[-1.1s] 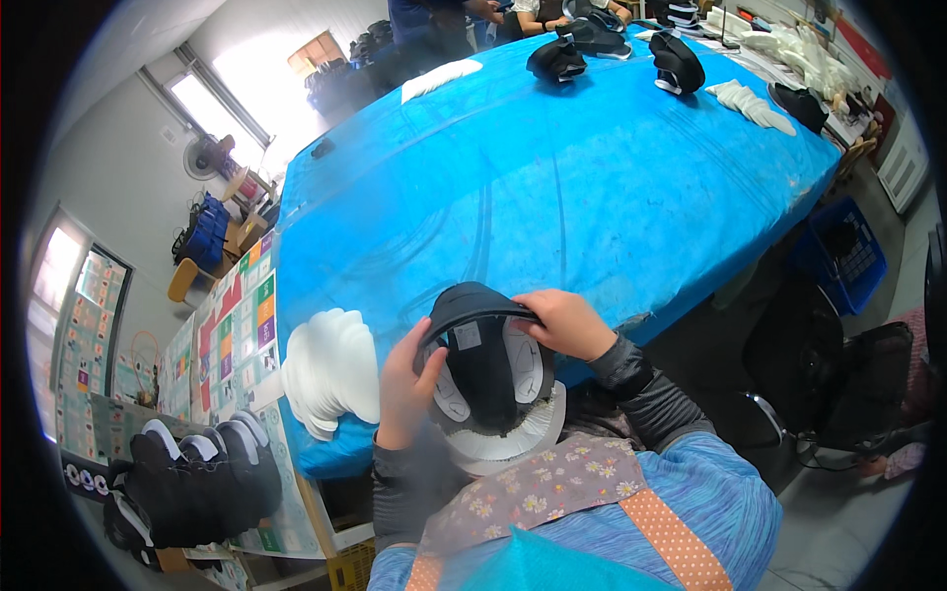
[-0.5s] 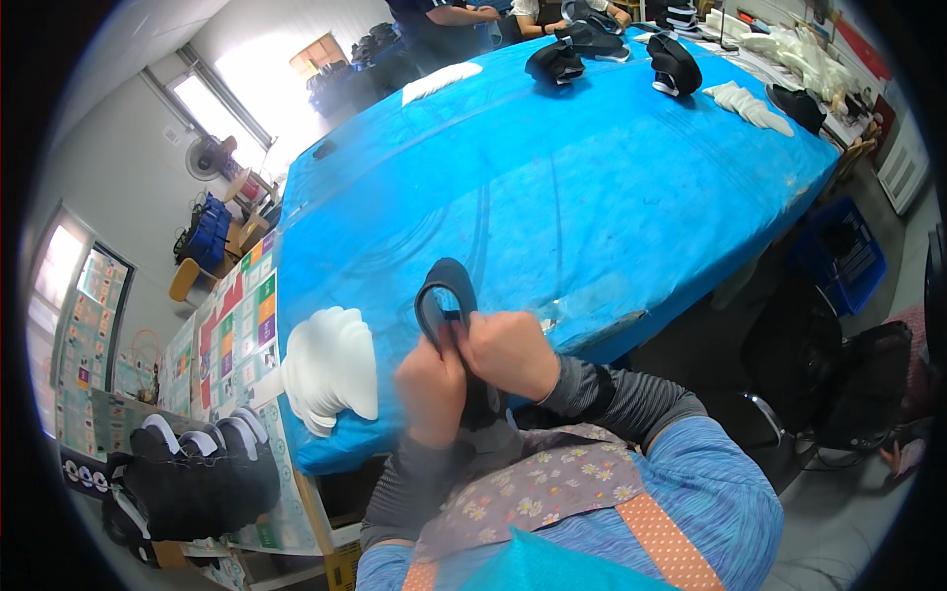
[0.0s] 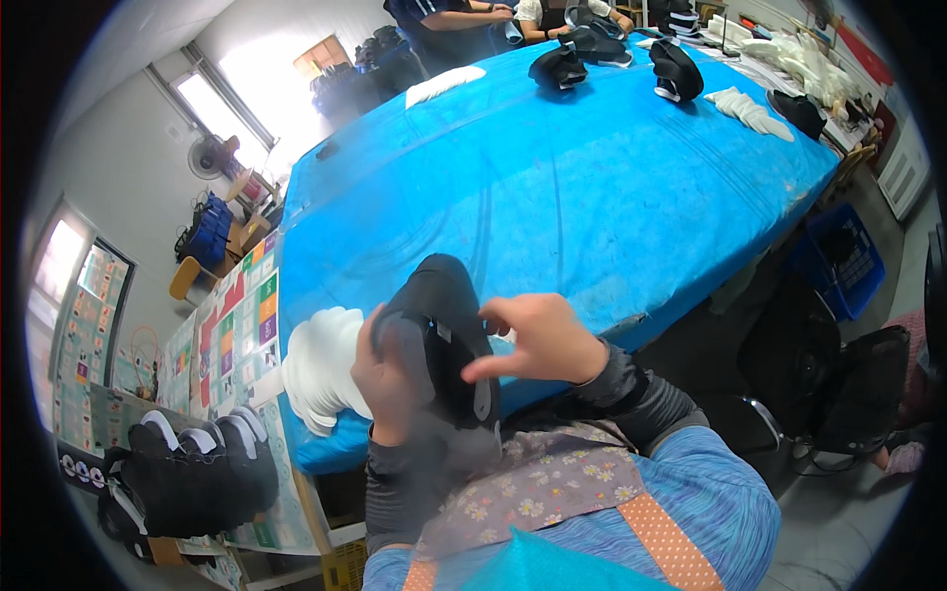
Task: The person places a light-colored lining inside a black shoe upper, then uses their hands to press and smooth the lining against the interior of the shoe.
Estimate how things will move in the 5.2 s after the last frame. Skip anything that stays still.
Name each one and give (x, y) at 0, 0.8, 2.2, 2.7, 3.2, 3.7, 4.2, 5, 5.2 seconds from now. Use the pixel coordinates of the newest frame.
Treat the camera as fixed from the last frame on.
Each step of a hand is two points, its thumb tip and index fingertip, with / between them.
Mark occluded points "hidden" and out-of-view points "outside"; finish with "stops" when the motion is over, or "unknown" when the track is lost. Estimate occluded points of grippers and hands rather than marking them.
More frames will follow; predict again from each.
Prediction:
black shoe upper: (441, 343) (457, 344) (498, 362) (500, 366) (502, 368) (496, 362) (465, 324) (463, 372) (465, 371)
left hand: (388, 327)/(385, 313) (414, 342)/(403, 319) (454, 324)/(448, 299) (461, 326)/(455, 300) (466, 317)/(466, 293) (445, 335)/(438, 320) (454, 319)/(458, 338) (419, 333)/(407, 314) (416, 345)/(406, 328)
right hand: (476, 350)/(495, 321) (508, 292)/(486, 306) (502, 302)/(496, 280) (495, 306)/(493, 288) (496, 305)/(486, 293) (515, 311)/(534, 306) (466, 322)/(485, 332) (468, 313)/(492, 316) (474, 311)/(488, 297)

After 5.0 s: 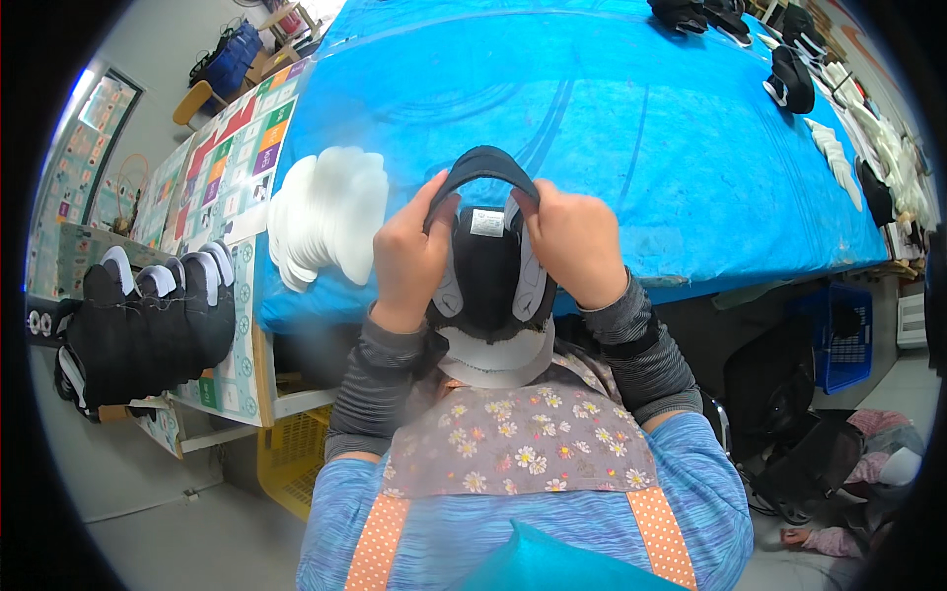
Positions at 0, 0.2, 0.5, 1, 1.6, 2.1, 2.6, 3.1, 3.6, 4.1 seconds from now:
black shoe upper: (488, 263) (490, 263) (486, 246) (437, 217) (484, 228) (499, 231) (479, 217) (82, 359) (68, 367) (87, 362)
left hand: (453, 202)/(446, 175) (442, 215)/(436, 191) (416, 203)/(411, 175) (360, 211)/(347, 181) (410, 199)/(412, 174) (458, 238)/(419, 159) (472, 264)/(377, 178) (149, 445)/(59, 390) (103, 352)/(78, 383) (107, 344)/(91, 362)
right hand: (518, 198)/(543, 212) (527, 199)/(544, 190) (535, 223)/(545, 170) (752, 182)/(737, 158) (535, 215)/(550, 148) (517, 213)/(548, 157) (517, 246)/(547, 153) unknown

